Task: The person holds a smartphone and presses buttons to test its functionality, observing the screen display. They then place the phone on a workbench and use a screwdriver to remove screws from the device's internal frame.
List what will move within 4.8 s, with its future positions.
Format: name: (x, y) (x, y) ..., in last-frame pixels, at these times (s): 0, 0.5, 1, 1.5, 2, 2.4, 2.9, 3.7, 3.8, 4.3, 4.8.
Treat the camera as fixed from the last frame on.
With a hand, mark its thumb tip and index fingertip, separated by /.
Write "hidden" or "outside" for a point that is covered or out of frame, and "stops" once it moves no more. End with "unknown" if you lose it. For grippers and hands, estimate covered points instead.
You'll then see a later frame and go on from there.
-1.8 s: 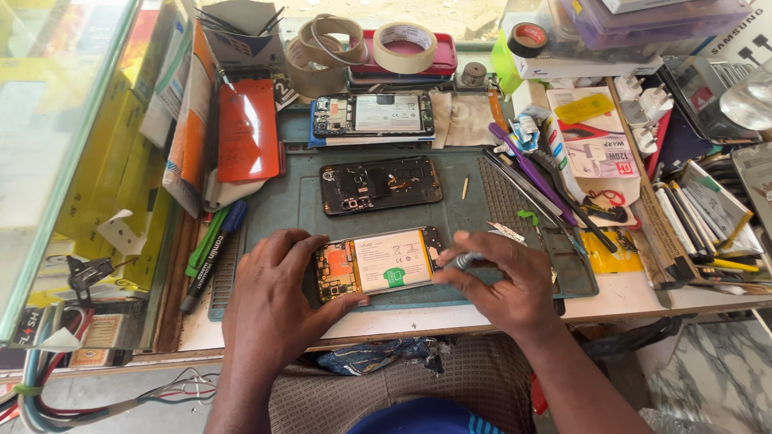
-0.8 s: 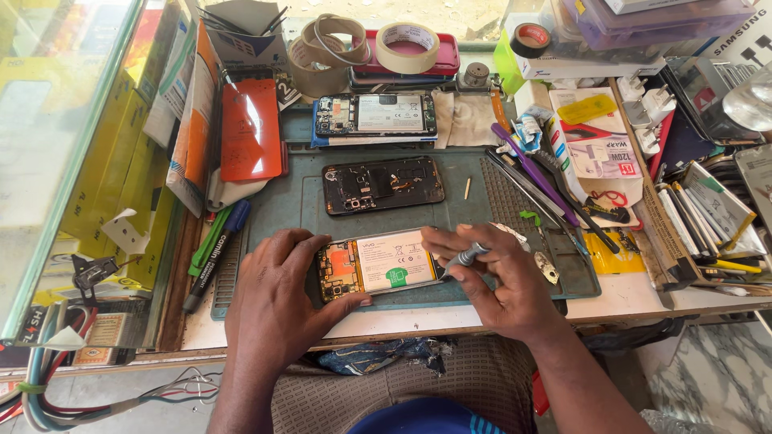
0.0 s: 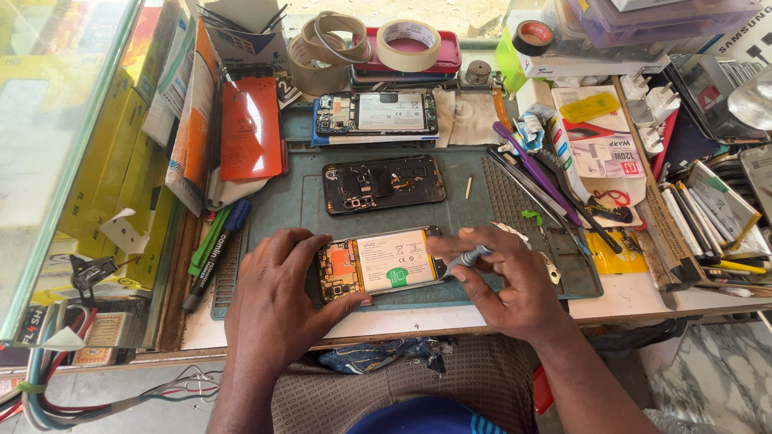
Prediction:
right hand: (455, 274)/(464, 230) (451, 282)/(461, 232) (447, 273)/(461, 221) (453, 268)/(465, 220) (454, 272)/(456, 224) (453, 270)/(454, 227) (451, 272)/(446, 233) (449, 274)/(453, 232) stops

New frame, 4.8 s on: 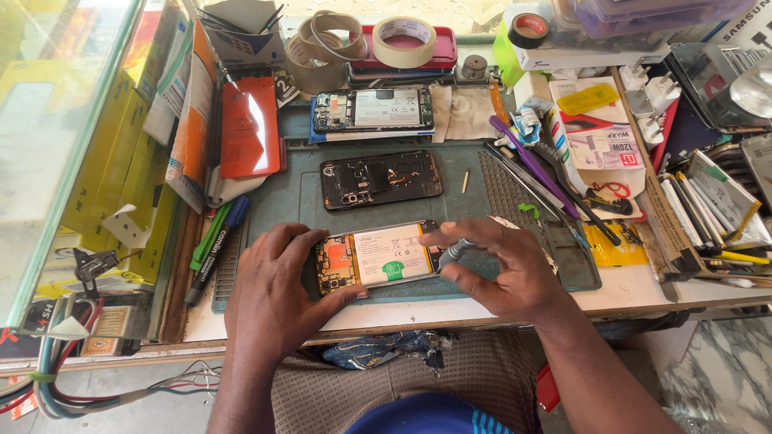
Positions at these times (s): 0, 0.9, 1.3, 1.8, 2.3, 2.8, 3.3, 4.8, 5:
small grey precision screwdriver: (455, 251) (468, 240) (467, 241) (462, 242) (458, 251) stops
right hand: (448, 278)/(448, 227) (464, 254)/(474, 194) (460, 255)/(465, 201) (453, 258)/(459, 206) (438, 270)/(452, 226) (446, 270)/(446, 223) (447, 277)/(448, 242) (448, 267)/(451, 216) (461, 267)/(453, 229)

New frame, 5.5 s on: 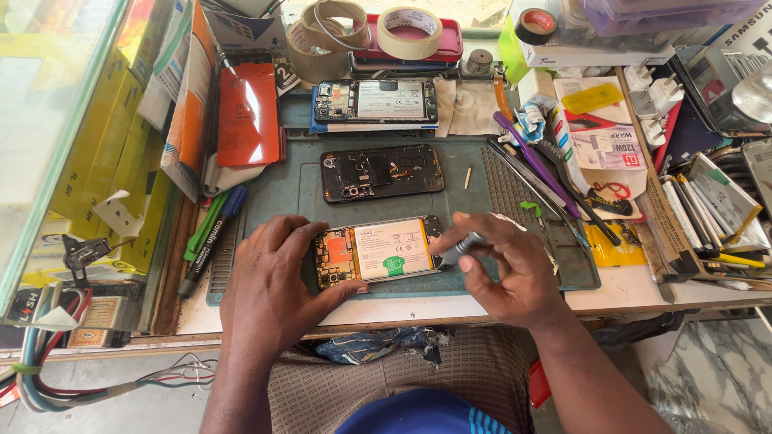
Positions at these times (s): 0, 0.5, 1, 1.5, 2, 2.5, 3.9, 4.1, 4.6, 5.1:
small grey precision screwdriver: (460, 248) (469, 242) (481, 229) (485, 232) (490, 224) (490, 222) (495, 220) (494, 220) (500, 218) (511, 216)
left hand: (363, 291)/(318, 225) (362, 294)/(319, 224) (403, 290)/(384, 246) (431, 277)/(425, 264) (436, 276)/(432, 265) (451, 261)/(446, 249) (445, 260)/(442, 253) (444, 260)/(444, 253) (444, 262)/(444, 253) (423, 261)/(425, 253)
right hand: (455, 262)/(456, 213) (468, 255)/(477, 205) (480, 238)/(505, 189) (483, 241)/(510, 194) (496, 219)/(514, 185) (501, 211)/(515, 195) (503, 211)/(521, 191) (503, 211)/(520, 189) (512, 211)/(531, 184) (520, 209)/(546, 180)

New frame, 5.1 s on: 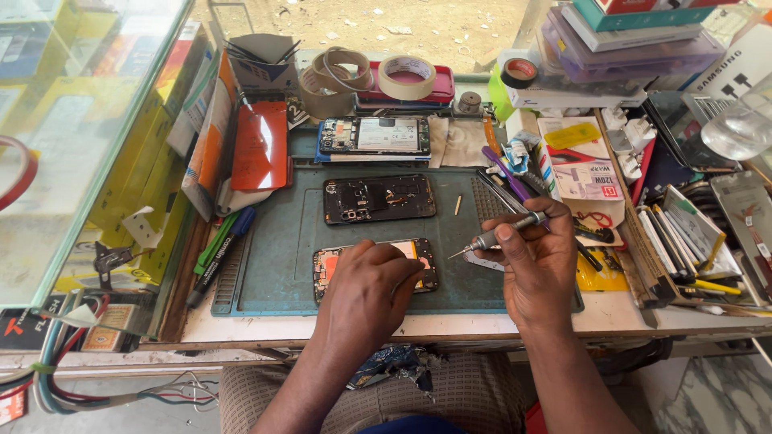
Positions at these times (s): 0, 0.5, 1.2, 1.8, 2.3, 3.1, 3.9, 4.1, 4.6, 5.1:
small grey precision screwdriver: (497, 235) (496, 233) (468, 242) (455, 247) (448, 244) (451, 241) (456, 239) (460, 235) stops
left hand: (417, 275)/(419, 268) (414, 281)/(413, 271) (419, 289)/(417, 281) (419, 291)/(417, 278) (422, 290)/(417, 278) (426, 296)/(422, 272) stops
right hand: (504, 229)/(527, 203) (495, 232)/(524, 201) (456, 245)/(474, 202) (428, 257)/(445, 216) (436, 254)/(430, 216) (445, 255)/(434, 215) (455, 258)/(442, 213) (455, 247)/(446, 200) (457, 249)/(449, 199) (461, 247)/(449, 198)

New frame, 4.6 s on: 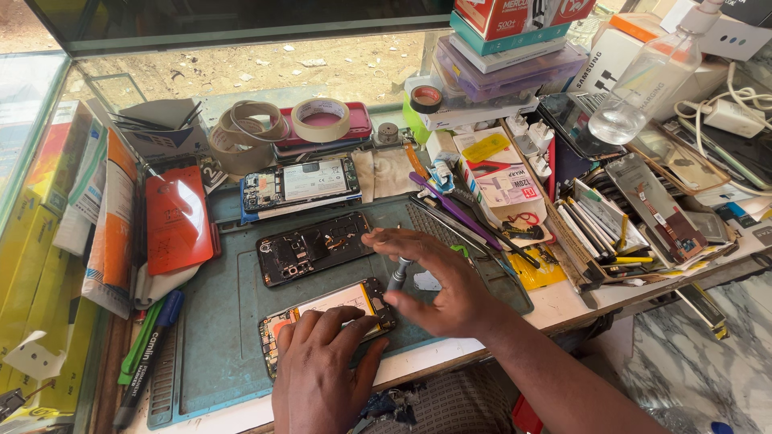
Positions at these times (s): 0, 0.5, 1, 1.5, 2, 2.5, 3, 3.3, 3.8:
right hand: (398, 290)/(377, 245) (402, 287)/(378, 245) (401, 287)/(376, 244) (390, 296)/(376, 249) (397, 286)/(391, 231) (395, 302)/(389, 245) (399, 288)/(396, 234) (400, 281)/(397, 230) (392, 278)/(389, 228)

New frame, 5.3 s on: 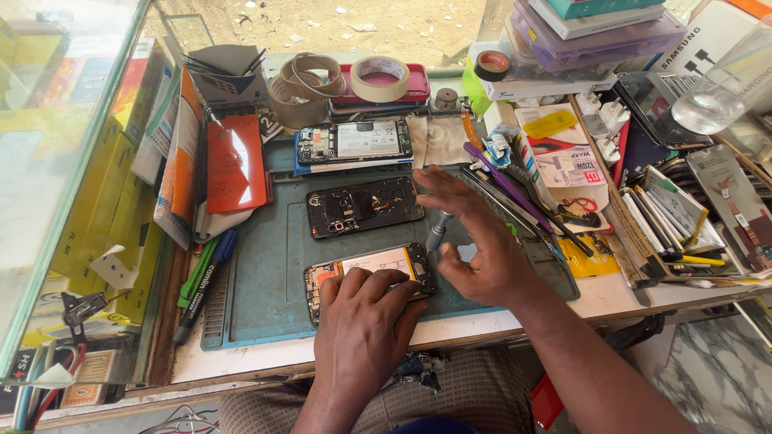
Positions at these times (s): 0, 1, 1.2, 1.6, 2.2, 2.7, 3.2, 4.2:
small grey precision screwdriver: (438, 231) (439, 232) (438, 233) (441, 232) (449, 235) (447, 246) (456, 237) (443, 235)
right hand: (442, 240)/(420, 200) (441, 241)/(424, 198) (442, 242)/(424, 200) (440, 245)/(428, 201) (447, 250)/(458, 179) (444, 265)/(452, 190) (449, 255)/(465, 181) (433, 252)/(439, 190)

